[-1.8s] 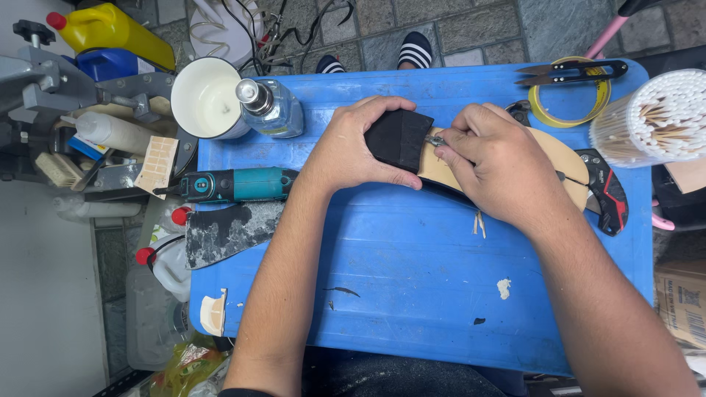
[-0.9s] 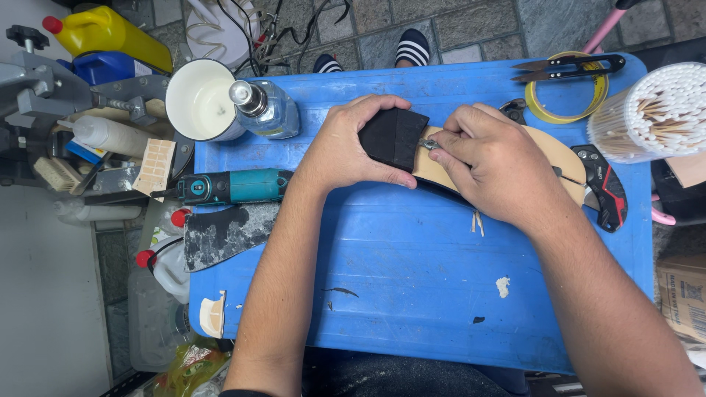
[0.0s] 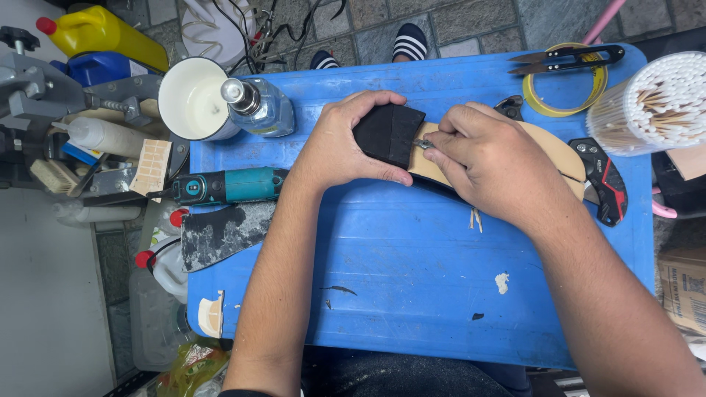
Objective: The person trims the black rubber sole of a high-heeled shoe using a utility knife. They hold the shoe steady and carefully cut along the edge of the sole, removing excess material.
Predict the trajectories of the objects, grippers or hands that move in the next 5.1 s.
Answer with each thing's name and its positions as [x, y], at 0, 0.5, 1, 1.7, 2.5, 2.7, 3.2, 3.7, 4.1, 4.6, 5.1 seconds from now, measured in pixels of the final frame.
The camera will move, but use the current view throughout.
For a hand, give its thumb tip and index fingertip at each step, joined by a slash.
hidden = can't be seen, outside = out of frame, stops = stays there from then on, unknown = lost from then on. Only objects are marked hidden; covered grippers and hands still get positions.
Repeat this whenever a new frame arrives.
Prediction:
gray and red utility knife: [425, 144] [425, 147] [425, 148] [423, 151] [422, 155] [422, 156] [420, 156] [427, 153] [427, 154] [426, 158] [426, 160]
left hand: [410, 188]/[402, 102] [405, 192]/[404, 101] [397, 189]/[402, 90] [397, 190]/[401, 85] [398, 190]/[401, 85] [398, 190]/[402, 85] [397, 185]/[396, 83] [390, 101]/[396, 99] [388, 103]/[395, 100] stops
right hand: [428, 158]/[434, 151] [428, 160]/[434, 149] [428, 162]/[433, 150] [427, 165]/[429, 155] [423, 169]/[425, 155] [423, 171]/[424, 157] [425, 171]/[424, 155] [429, 165]/[428, 151] [429, 169]/[427, 156] [431, 173]/[426, 156] [433, 177]/[425, 157]

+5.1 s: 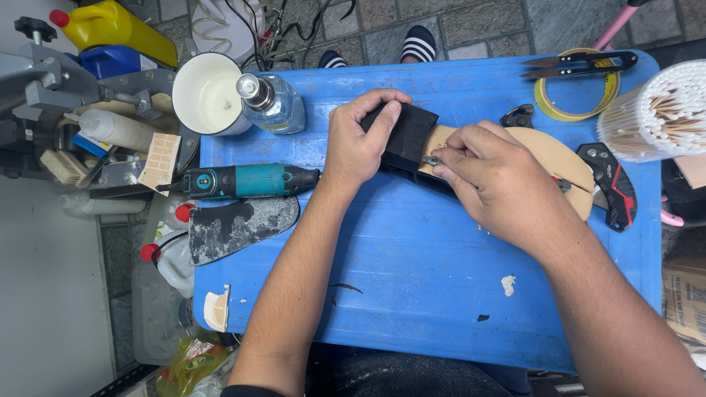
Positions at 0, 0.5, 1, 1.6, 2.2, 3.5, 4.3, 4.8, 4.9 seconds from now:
black shoe with tan sole: [463, 160] [463, 160] [464, 159] [466, 159] [461, 202] [461, 231] [465, 230] stops
gray and red utility knife: [435, 161] [435, 163] [435, 166] [431, 179] [520, 155] [535, 175] [524, 216] [518, 228] [524, 228]
left hand: [396, 105]/[406, 101] [396, 105]/[406, 103] [397, 105]/[407, 103] [395, 98]/[406, 99] [403, 160]/[404, 125] [435, 199]/[402, 143] [427, 194]/[393, 165] [428, 197]/[414, 188] [427, 197]/[413, 190]
right hand: [441, 179]/[434, 158] [441, 182]/[433, 159] [441, 183]/[434, 161] [436, 194]/[433, 172] [487, 151]/[486, 124] [508, 175]/[530, 96] [463, 196]/[459, 185] [461, 203]/[462, 191] [464, 203]/[464, 192]

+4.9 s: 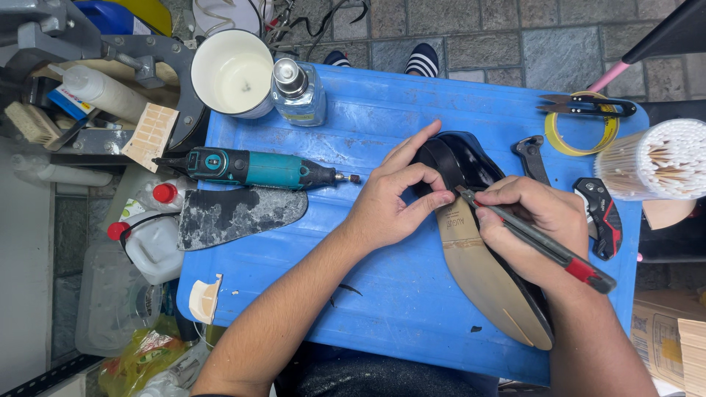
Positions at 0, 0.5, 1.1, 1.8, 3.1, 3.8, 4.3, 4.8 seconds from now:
black shoe with tan sole: [485, 237] [485, 239] [484, 238] [485, 239] [488, 234] [448, 166] stops
gray and red utility knife: [537, 239] [577, 159] [527, 163] [525, 161] [623, 186] [456, 195] [433, 205] [428, 206]
left hand: [450, 201]/[435, 193] [448, 202]/[435, 194] [449, 202]/[435, 192] [449, 201]/[434, 193] [419, 196]/[456, 152] [394, 206]/[363, 140] [390, 204]/[378, 134] [388, 204]/[378, 137]
right hand: [482, 212]/[485, 200] [509, 162]/[504, 167] [465, 173]/[474, 174] [463, 176]/[474, 176] [584, 186]/[569, 180] [424, 174]/[429, 147] [404, 184]/[402, 159] [398, 177]/[397, 163]

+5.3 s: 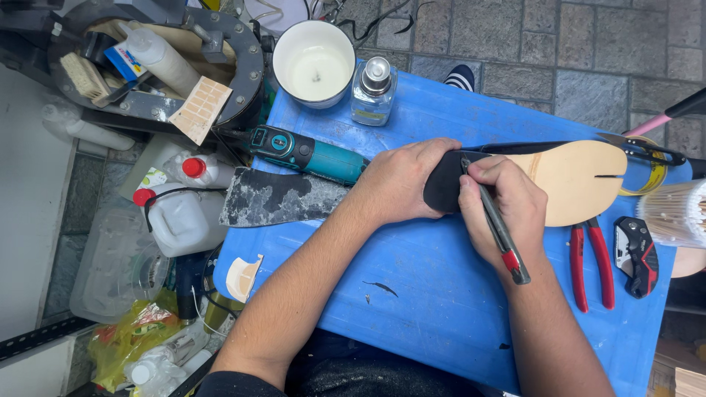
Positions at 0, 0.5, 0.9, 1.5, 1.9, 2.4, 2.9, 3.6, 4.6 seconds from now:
gray and red utility knife: [496, 222] [492, 229] [489, 236] [489, 248] [489, 259] [491, 273] [491, 277] [550, 281] [507, 218]
right hand: [467, 180]/[478, 179] [460, 188]/[476, 189] [461, 196]/[475, 201] [461, 208]/[476, 211] [462, 219]/[474, 222] [463, 232]/[477, 236] [463, 237]/[478, 242] [521, 246]/[536, 231] [474, 178]/[482, 175]

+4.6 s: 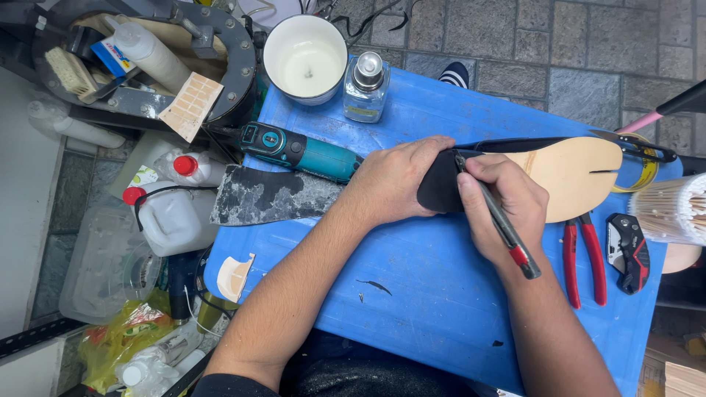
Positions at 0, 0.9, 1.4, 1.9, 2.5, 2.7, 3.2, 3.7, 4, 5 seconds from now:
gray and red utility knife: [498, 216] [486, 237] [487, 254] [489, 274] [490, 281] [493, 282] [560, 283] [546, 205] [557, 167] [525, 202]
right hand: [465, 176]/[473, 173] [457, 197]/[466, 198] [457, 215]/[467, 215] [460, 234]/[471, 233] [462, 240]/[471, 239] [463, 242]/[472, 241] [551, 249]/[541, 231] [536, 154]/[518, 171] [591, 132]/[538, 171] [520, 167]/[501, 191]

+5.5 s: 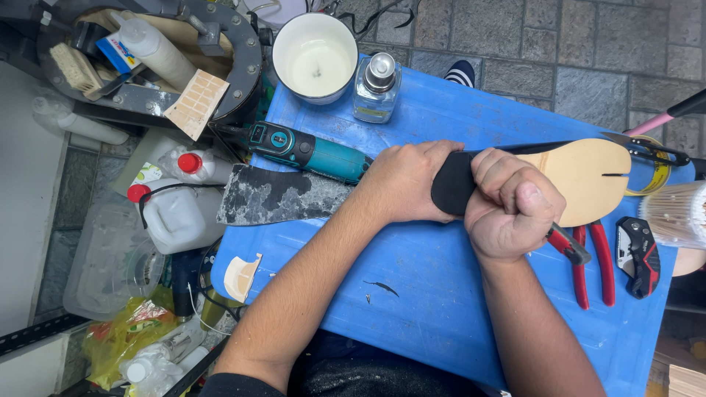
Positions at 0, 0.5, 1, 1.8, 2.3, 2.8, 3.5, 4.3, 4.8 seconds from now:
gray and red utility knife: [537, 224] [543, 221] [531, 222] [516, 237] [517, 252] [517, 266] [514, 280] [516, 284] [523, 270]
left hand: [456, 216]/[456, 146] [458, 215]/[455, 148] [468, 225]/[468, 152] [464, 217]/[464, 155] [464, 218]/[464, 156] [461, 221]/[465, 157] [462, 219]/[465, 157] [461, 222]/[465, 155] [477, 229]/[460, 152]
right hand: [526, 189]/[510, 209] [539, 180]/[514, 207] [488, 178]/[492, 164] [483, 193]/[488, 195] [483, 207]/[489, 206] [483, 221]/[488, 220] [483, 237]/[490, 238] [486, 240]/[494, 243] [497, 226]/[501, 221]

